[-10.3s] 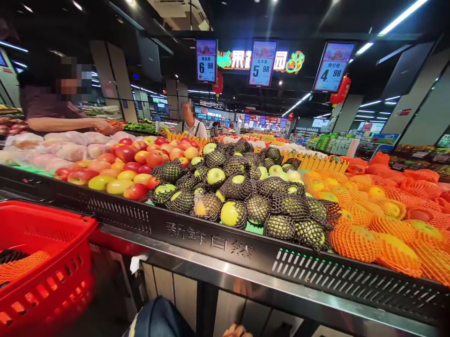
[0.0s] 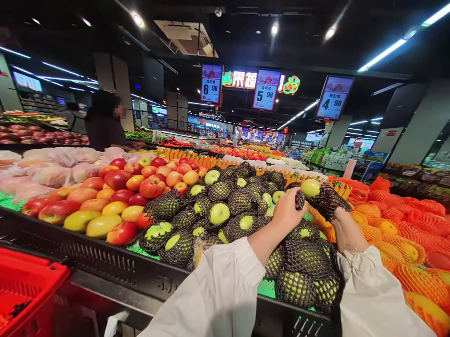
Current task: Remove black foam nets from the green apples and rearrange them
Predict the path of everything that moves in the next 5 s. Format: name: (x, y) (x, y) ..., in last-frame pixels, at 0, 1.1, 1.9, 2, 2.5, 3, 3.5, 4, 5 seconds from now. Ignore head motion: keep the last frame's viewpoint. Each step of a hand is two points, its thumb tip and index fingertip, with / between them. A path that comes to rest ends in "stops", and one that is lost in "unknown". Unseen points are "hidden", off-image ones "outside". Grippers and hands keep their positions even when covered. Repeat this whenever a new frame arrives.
bunch of black foam nets: (300, 199) (275, 191) (276, 196) (279, 197) (279, 194) (282, 193) (289, 196) (305, 214) (306, 215)
green apple in loose black net: (318, 194) (293, 191) (300, 193) (302, 194) (296, 197) (299, 196) (320, 194) (311, 214) hidden
left hand: (306, 205)/(301, 190) (296, 194)/(281, 183) (301, 192)/(287, 191) (305, 195)/(292, 190) (300, 188)/(292, 193) (307, 195)/(296, 190) (308, 199)/(298, 194) (315, 225)/(309, 218) (315, 226)/(309, 216)

